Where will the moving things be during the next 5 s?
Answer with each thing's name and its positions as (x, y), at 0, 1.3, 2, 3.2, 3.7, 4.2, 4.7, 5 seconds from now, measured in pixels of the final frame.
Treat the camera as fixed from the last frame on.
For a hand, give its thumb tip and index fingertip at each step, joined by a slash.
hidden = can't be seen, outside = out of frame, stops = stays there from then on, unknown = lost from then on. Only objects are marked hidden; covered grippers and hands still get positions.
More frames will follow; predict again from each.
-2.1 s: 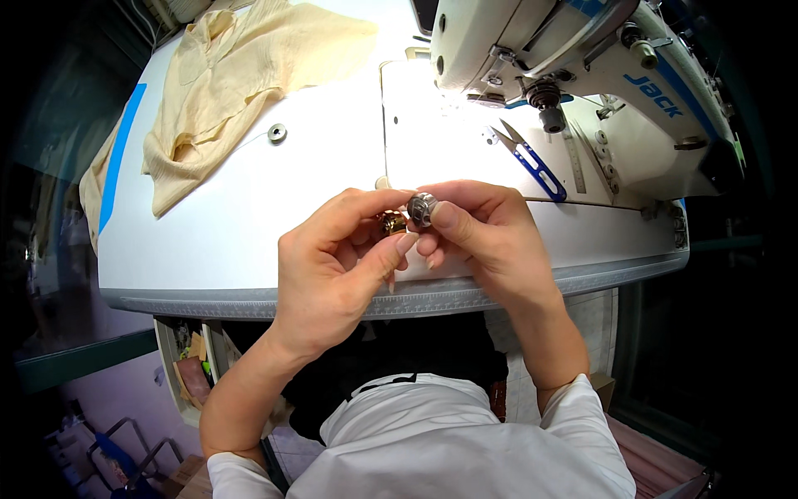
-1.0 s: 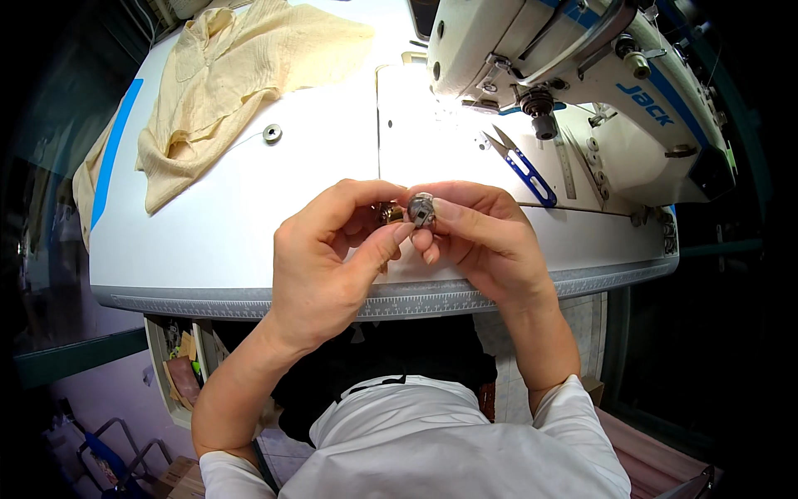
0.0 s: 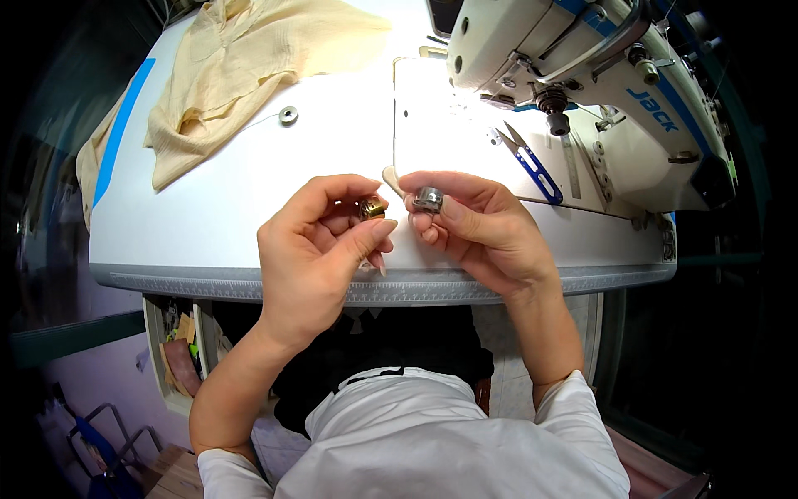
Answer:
gold bobbin case: (370, 207) (252, 270) (245, 274) (207, 331) (253, 332) (271, 326) (183, 408) (173, 426)
silver bobbin case: (428, 200) (307, 186) stops
left hand: (382, 224)/(377, 190) (265, 279)/(246, 250) (255, 283)/(241, 258) (197, 344)/(199, 314) (237, 342)/(246, 314) (270, 334)/(271, 306) (180, 418)/(181, 392) (157, 416)/(164, 404)
right hand: (446, 199)/(407, 179) (324, 196)/(304, 175) (324, 196)/(306, 168) (331, 181)/(305, 153) (322, 204)/(323, 169) (326, 198)/(323, 173) (311, 207)/(292, 188) (245, 365)/(215, 355)

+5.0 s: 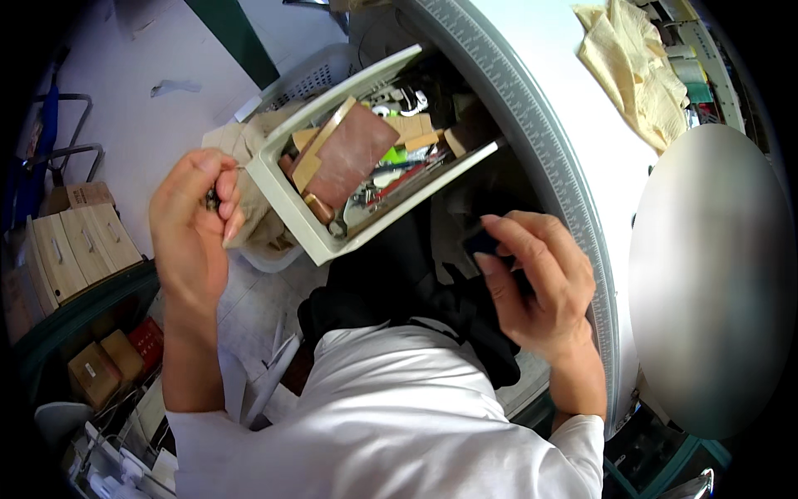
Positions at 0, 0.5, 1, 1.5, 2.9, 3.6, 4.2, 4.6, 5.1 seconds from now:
gold bobbin case: (212, 198) hidden hidden hidden hidden (663, 143) (659, 151) stops
beige plastic drawer: (372, 152) (371, 151) (352, 156) (351, 159) hidden hidden hidden hidden hidden
left hand: (206, 162)/(230, 157) (295, 191)/(305, 167) (303, 209)/(307, 174) (309, 199)/(319, 177) (636, 160)/(634, 162) (661, 158)/(671, 154) (656, 163)/(664, 158) stops

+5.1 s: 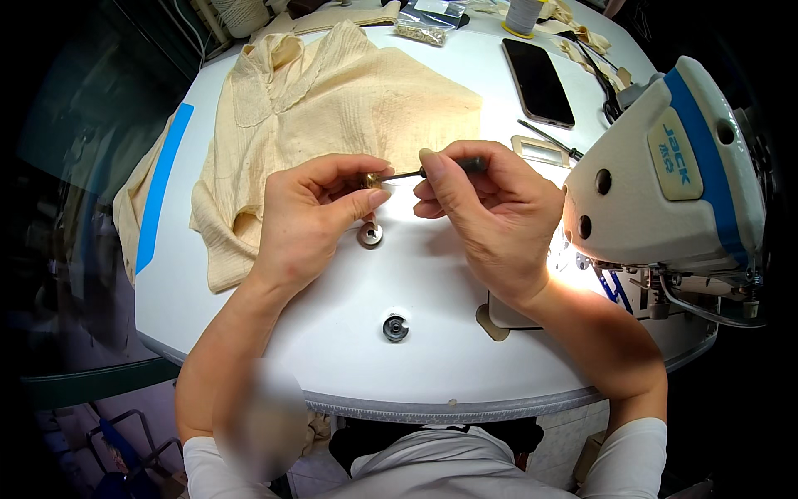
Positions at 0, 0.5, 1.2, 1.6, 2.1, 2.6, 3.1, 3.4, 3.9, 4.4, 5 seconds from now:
right hand: (428, 163)/(429, 163) (425, 167)/(426, 158) (416, 171)/(420, 167) (423, 171)/(422, 169) (427, 163)/(423, 166) (419, 162)/(416, 163) (417, 160)/(416, 162) (409, 172)/(409, 169) (412, 178)/(415, 175) (424, 162)/(424, 157) (430, 173)/(425, 156)

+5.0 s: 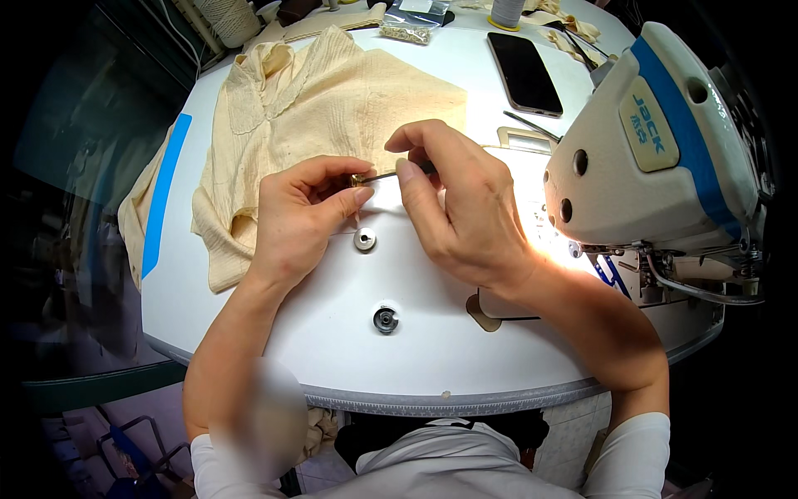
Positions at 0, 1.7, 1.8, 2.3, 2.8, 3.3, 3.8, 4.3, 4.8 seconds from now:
gold bobbin case: (355, 180) (348, 174) (348, 174) (348, 176) hidden hidden hidden (330, 166) hidden
small black-handled screwdriver: (403, 171) (397, 180) (397, 181) (396, 180) (397, 180) (396, 183) (410, 157) (397, 155) (387, 155)
left hand: (366, 192)/(369, 169) (361, 182)/(362, 168) (361, 182)/(362, 168) (361, 184)/(364, 168) (359, 184)/(362, 169) (344, 172)/(353, 167) (321, 152)/(327, 146) (329, 175)/(332, 161) (340, 193)/(336, 185)
right hand: (411, 168)/(406, 152) (396, 185)/(391, 177) (396, 186)/(390, 178) (396, 186)/(390, 177) (395, 184)/(390, 179) (394, 188)/(391, 186) (407, 178)/(400, 171) (397, 176)/(397, 171) (385, 181)/(391, 174)

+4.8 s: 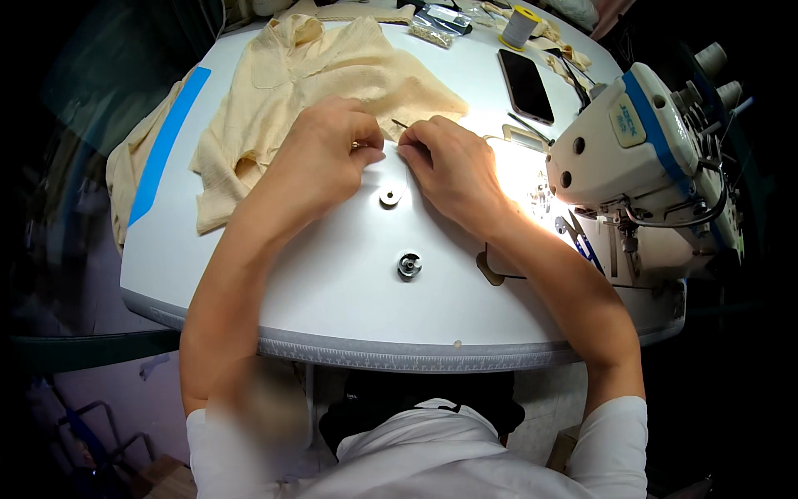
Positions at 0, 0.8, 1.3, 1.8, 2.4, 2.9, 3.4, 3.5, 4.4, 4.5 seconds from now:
silver bobbin case: (409, 266) (398, 168) (405, 149) (397, 144) (398, 154) stops
small black-handled screwdriver: (411, 131) (434, 140) (439, 128) (435, 129) (431, 137) (432, 136) (433, 136) (432, 135) (427, 142) (426, 142)
left hand: (370, 154)/(368, 146) (400, 190)/(399, 165) (409, 162)/(406, 141) (395, 152)/(398, 130) (403, 164)/(404, 147) (401, 164)/(408, 148) (403, 167)/(411, 153) (404, 167)/(413, 155) (397, 172)/(408, 156) (397, 169)/(406, 157)
right hand: (406, 153)/(410, 149) (422, 151)/(424, 149) (427, 143)/(426, 144) (424, 143)/(421, 146) (423, 155)/(423, 147) (423, 155)/(424, 145) (422, 157)/(424, 147) (423, 157)/(425, 147) (418, 159)/(416, 149) (417, 159)/(415, 149)

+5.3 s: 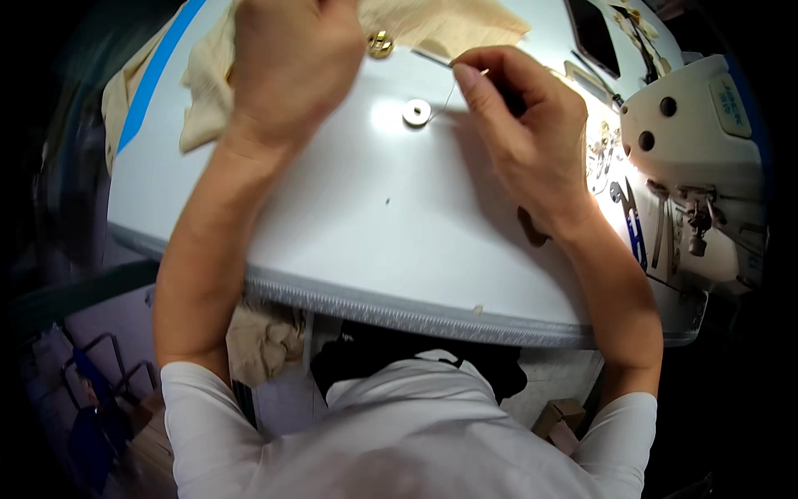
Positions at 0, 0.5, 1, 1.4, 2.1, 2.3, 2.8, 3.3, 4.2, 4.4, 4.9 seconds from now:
small black-handled screwdriver: (464, 70) (455, 173) (442, 203) (441, 197) (443, 196) (445, 194) (452, 193) (450, 200) (472, 149) (480, 103) (471, 149)
tiny screw: (388, 201) (388, 201) (388, 201) (388, 201) (388, 201) (388, 201) (388, 201) (388, 201) (388, 201) (388, 201) (403, 151)
left hand: outside (365, 229)/(369, 216) (366, 237)/(370, 212) (361, 241)/(371, 209) (361, 245)/(373, 207) (362, 237)/(370, 211) (361, 202)/(374, 187) (367, 196)/(375, 191) (394, 168)/(399, 143) (385, 98)/(389, 94) (382, 156)/(386, 150)
right hand: (464, 77)/(465, 74) (456, 180)/(454, 171) (442, 208)/(442, 201) (442, 203)/(444, 195) (443, 201)/(445, 195) (445, 198)/(448, 194) (452, 194)/(450, 192) (447, 197)/(450, 195) (471, 150)/(469, 157) (480, 104)/(474, 119) (470, 143)/(468, 146)

